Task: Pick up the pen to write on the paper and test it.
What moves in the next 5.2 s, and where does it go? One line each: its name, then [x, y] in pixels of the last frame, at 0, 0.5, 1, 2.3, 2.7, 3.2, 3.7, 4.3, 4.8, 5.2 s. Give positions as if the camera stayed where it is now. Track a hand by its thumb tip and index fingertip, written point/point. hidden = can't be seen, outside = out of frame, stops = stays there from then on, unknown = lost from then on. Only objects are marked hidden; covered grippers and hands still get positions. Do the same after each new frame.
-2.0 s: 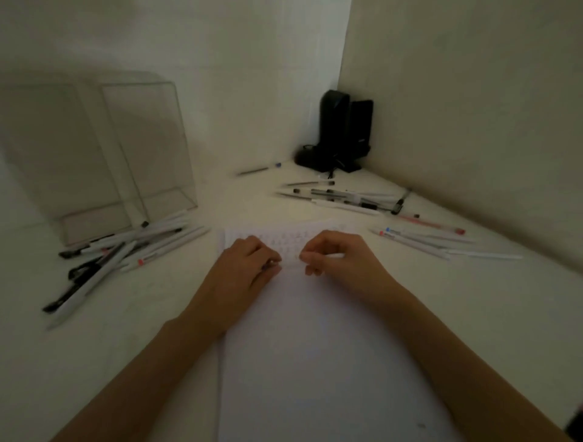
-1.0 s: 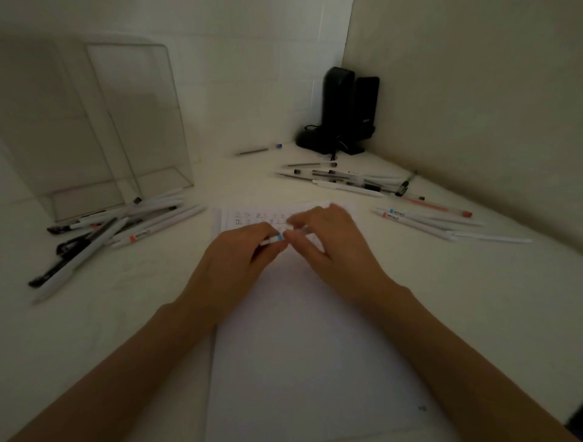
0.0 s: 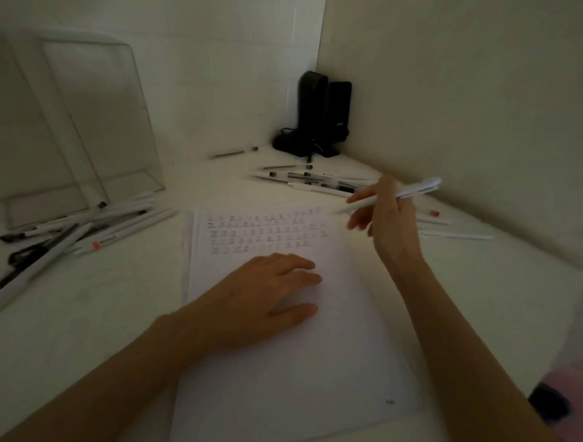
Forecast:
white retractable pen with blue band: [387, 197] [355, 210] [349, 212] [315, 231] [290, 253] [240, 198] [114, 209] [157, 236] stops
white retractable pen with orange band: [388, 224] [388, 224] [388, 224] [388, 224] [388, 224] [388, 224] [383, 222] [350, 230] [352, 194] [347, 212]
left hand: [321, 307]/[326, 274] [327, 300]/[334, 255] [327, 301]/[334, 256] [310, 262]/[299, 238] [307, 305]/[316, 264] [256, 230]/[256, 218] [145, 231]/[150, 213] [249, 258]/[251, 251] [223, 326]/[245, 265] [262, 289]/[270, 259]
right hand: [379, 173]/[350, 199] [321, 221]/[332, 227] [320, 221]/[334, 226] [329, 218]/[318, 200] [301, 219]/[293, 210] [358, 209]/[359, 194] [360, 212]/[364, 214] [299, 221]/[324, 245] [380, 168]/[350, 185] [316, 203]/[312, 209]

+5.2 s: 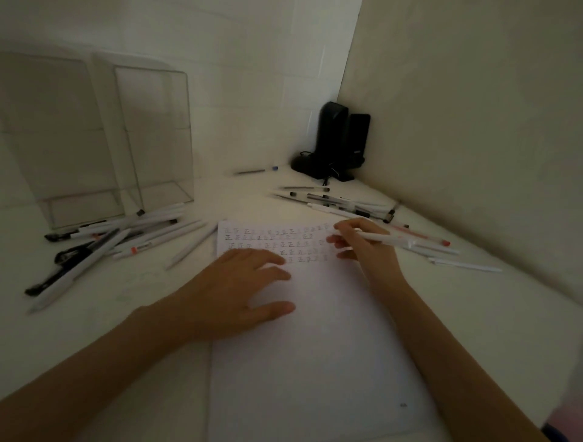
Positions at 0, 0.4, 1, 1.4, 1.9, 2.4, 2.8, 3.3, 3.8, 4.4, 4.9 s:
white retractable pen with orange band: [387, 240] [382, 233] [372, 233] [374, 230] [374, 230] [379, 228] [316, 240] [304, 257] [172, 218] [203, 229] [203, 229]
white retractable pen with blue band: [412, 248] [412, 248] [412, 248] [412, 248] [412, 248] [412, 248] [412, 248] [412, 248] [412, 248] [403, 247] [364, 244]
left hand: [297, 304]/[298, 275] [348, 312]/[359, 276] [348, 311]/[361, 274] [351, 314]/[360, 276] [351, 316]/[360, 276] [345, 303]/[347, 281] [292, 257]/[294, 250] [308, 309]/[314, 291] [173, 231]/[181, 230] [276, 278]/[279, 269] [254, 269]/[255, 266]
right hand: [340, 226]/[336, 231] [342, 244]/[354, 248] [336, 242]/[349, 247] [339, 245]/[353, 246] [337, 246]/[353, 247] [333, 223]/[345, 242] [328, 225]/[329, 203] [297, 236]/[299, 215] [333, 240]/[325, 237] [385, 238]/[385, 235] [314, 241]/[333, 247]

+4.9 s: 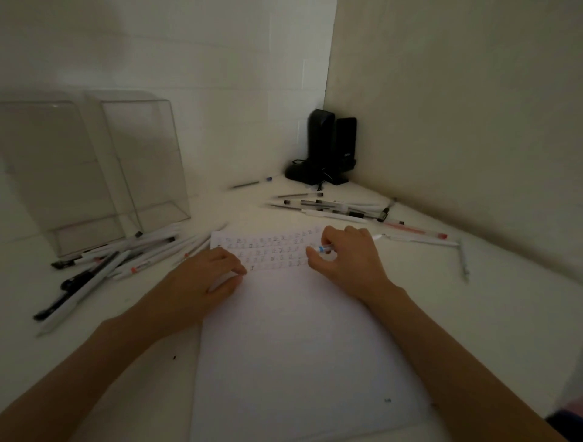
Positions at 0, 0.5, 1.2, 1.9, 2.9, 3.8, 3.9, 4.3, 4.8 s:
white retractable pen with blue band: [349, 243] [259, 219] [247, 249] [250, 247] [249, 249] [221, 268] [215, 270] [205, 262] [136, 261]
left hand: [245, 278]/[249, 275] [216, 333]/[228, 281] [219, 330]/[235, 282] [220, 331]/[236, 283] [218, 332]/[235, 283] [216, 306]/[216, 266] [220, 316]/[228, 274] [216, 302]/[220, 274] [171, 272]/[170, 258]
right hand: [303, 246]/[325, 250] [245, 202]/[247, 238] [230, 259]/[236, 262] [233, 257]/[240, 261] [229, 259]/[236, 263] [231, 240]/[229, 226] [223, 247]/[222, 229] [221, 238]/[217, 216] [276, 230]/[267, 221]

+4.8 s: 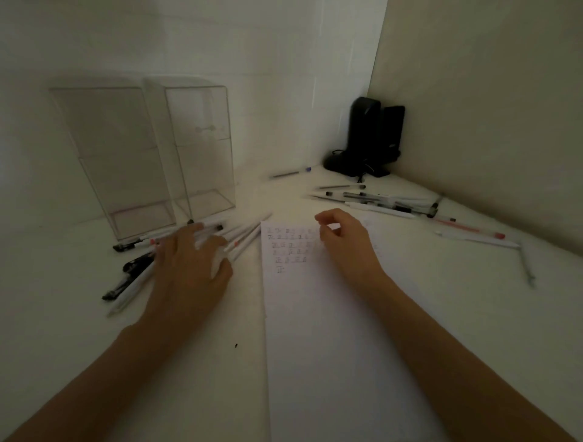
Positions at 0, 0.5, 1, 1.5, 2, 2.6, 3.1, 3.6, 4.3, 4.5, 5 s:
white retractable pen with blue band: [193, 248] [206, 251] stops
white retractable pen with black band: [381, 210] [381, 210] [379, 208] [375, 192] [363, 242] [344, 239] [329, 237] [327, 236] [328, 237] [330, 232] [298, 241]
left hand: [224, 260]/[221, 247] [303, 287]/[302, 283] [287, 265]/[290, 265] [287, 274]/[291, 272] [280, 272]/[285, 269] [298, 283]/[279, 250] [299, 282]/[282, 246] [301, 280]/[281, 246] [299, 281]/[281, 245] [297, 280]/[282, 244] [290, 274]/[280, 245]
right hand: [326, 223]/[316, 213] [366, 212]/[371, 203] [355, 207]/[365, 197] [369, 200]/[364, 190] [309, 241]/[335, 249] [311, 215]/[309, 237] [298, 246]/[310, 250] [297, 246]/[311, 250] [296, 249]/[306, 253] [299, 244]/[313, 249] [322, 236]/[311, 205]

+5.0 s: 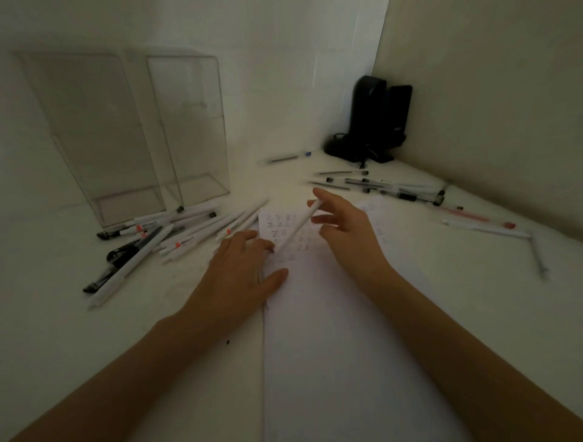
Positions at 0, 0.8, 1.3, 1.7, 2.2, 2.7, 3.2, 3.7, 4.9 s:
white retractable pen with black band: [296, 230] [280, 237] [214, 224] [200, 239] stops
clear gel pen with black end: [334, 187] [334, 187] [334, 187] [339, 187] [300, 249] [323, 244] [358, 227] [341, 222] [338, 224]
clear pen cap: hidden hidden hidden hidden [263, 249] [285, 257] hidden hidden hidden
left hand: [288, 265]/[277, 234] [291, 256]/[286, 258] [270, 243]/[263, 233] [297, 285]/[296, 252] [283, 249]/[276, 233] [296, 260]/[286, 262] [303, 262]/[281, 229] [301, 285]/[293, 257] [298, 283]/[305, 261]
right hand: [322, 225]/[311, 192] [303, 208]/[296, 188] [346, 192]/[337, 182] [347, 184]/[346, 187] [299, 250]/[296, 247] [306, 244]/[307, 249] [342, 217]/[317, 225] [306, 235]/[317, 239] [302, 236]/[316, 241]

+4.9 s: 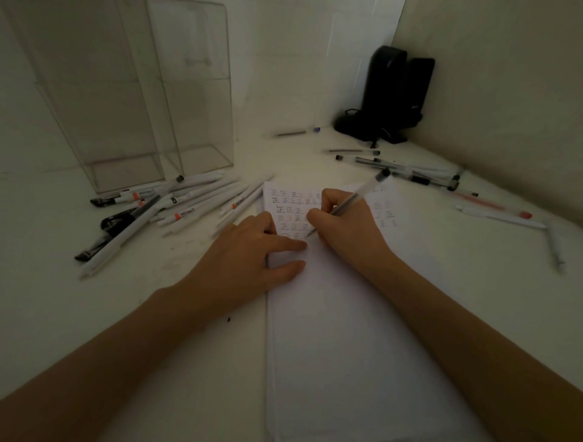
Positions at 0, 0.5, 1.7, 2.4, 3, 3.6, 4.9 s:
clear gel pen with black end: [349, 202] [353, 208] [335, 209] [289, 223] [305, 191] [316, 193] [251, 200]
clear pen cap: hidden hidden [275, 211] [243, 228] [240, 223] [253, 222] [216, 209]
left hand: [305, 262]/[311, 240] [259, 226]/[271, 229] [286, 211]/[273, 198] [268, 223]/[264, 221] [271, 218]/[265, 218] [275, 220]/[272, 217] [334, 260]/[314, 235]
right hand: [309, 213]/[325, 219] [304, 197]/[314, 207] [332, 197]/[318, 167] [330, 196]/[318, 224] [302, 180]/[299, 194] [320, 186]/[313, 194] [401, 164]/[391, 159]

